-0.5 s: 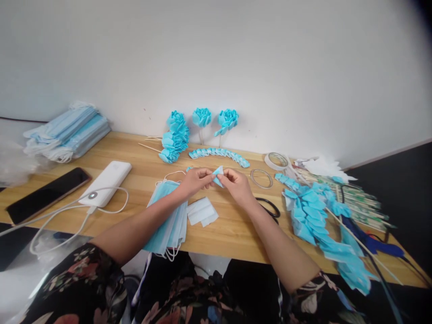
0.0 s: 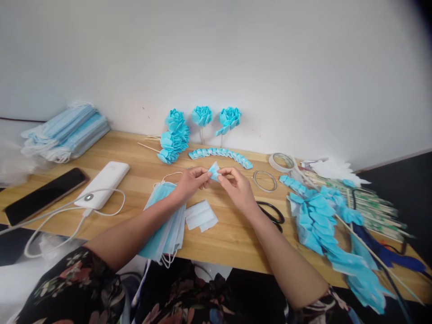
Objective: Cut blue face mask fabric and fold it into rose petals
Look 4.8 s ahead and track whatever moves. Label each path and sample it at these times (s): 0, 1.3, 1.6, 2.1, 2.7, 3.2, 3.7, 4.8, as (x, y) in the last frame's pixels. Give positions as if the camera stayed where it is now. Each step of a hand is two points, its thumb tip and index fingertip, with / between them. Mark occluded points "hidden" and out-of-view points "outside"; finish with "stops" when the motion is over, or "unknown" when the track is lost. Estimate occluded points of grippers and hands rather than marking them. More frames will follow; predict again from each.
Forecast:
right hand: (219, 176)/(219, 175) (219, 180)/(221, 183) (219, 180)/(222, 183) (221, 175)/(217, 179) (223, 173)/(223, 179) (221, 175)/(222, 180) (225, 174)/(220, 166) (218, 178)/(219, 180)

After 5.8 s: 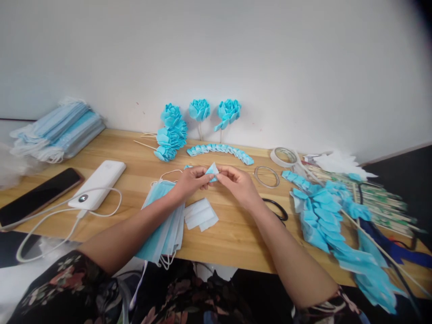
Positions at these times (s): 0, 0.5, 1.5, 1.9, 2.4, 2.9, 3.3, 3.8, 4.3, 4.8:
small folded blue mask fabric piece: (213, 172) (217, 181) (215, 182) (216, 181) (215, 179) stops
right hand: (217, 175)/(213, 169) (216, 178)/(218, 180) (223, 176)/(214, 178) (224, 176)/(213, 177) (223, 174)/(213, 172) (219, 175)/(218, 174) (223, 172)/(222, 174) (219, 176)/(221, 180) (221, 172)/(221, 173) (221, 171)/(220, 176)

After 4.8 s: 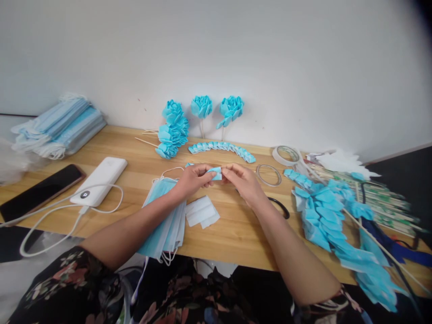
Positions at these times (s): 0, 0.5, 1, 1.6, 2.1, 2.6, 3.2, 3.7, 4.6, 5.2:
right hand: (223, 169)/(221, 174) (221, 172)/(222, 176) (220, 173)/(222, 177) (221, 171)/(224, 173) (221, 172)/(221, 164) (220, 173)/(219, 165) (226, 167)/(220, 166) (222, 171)/(218, 173) (220, 174)/(219, 177) (220, 174)/(222, 177)

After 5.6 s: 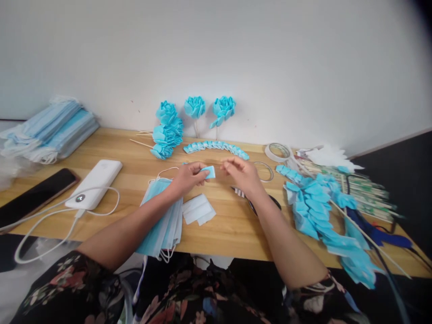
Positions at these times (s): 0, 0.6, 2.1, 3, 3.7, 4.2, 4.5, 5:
right hand: (225, 162)/(221, 163) (250, 195)/(242, 193) (246, 198)/(243, 197) (245, 194)/(244, 195) (222, 176)/(217, 174) (221, 178)/(214, 176) (219, 178)/(213, 178) (219, 180)/(213, 179)

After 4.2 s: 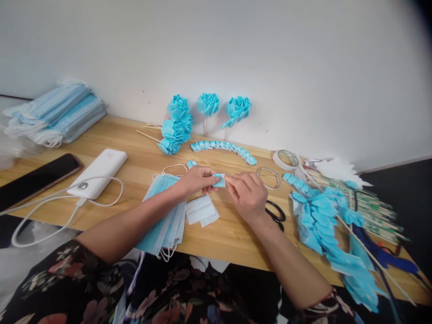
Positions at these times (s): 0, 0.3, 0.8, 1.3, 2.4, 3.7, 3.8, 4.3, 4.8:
small folded blue mask fabric piece: (219, 180) (219, 180) (218, 179) (216, 177) (223, 172) stops
right hand: (229, 181)/(223, 179) (228, 182)/(222, 180) (227, 183)/(220, 182) (224, 186)/(219, 181) (228, 178)/(224, 166) (243, 202)/(242, 200) (244, 200)/(242, 200) (245, 197)/(244, 202) (247, 187)/(244, 189)

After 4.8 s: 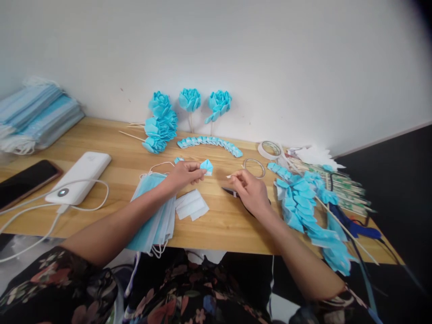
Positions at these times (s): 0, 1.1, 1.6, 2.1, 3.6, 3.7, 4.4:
right hand: (233, 178)/(231, 180) (217, 169)/(212, 170) (216, 169)/(214, 171) (215, 170)/(213, 173) (213, 172)/(209, 160) (214, 172)/(210, 159) (232, 153)/(226, 147)

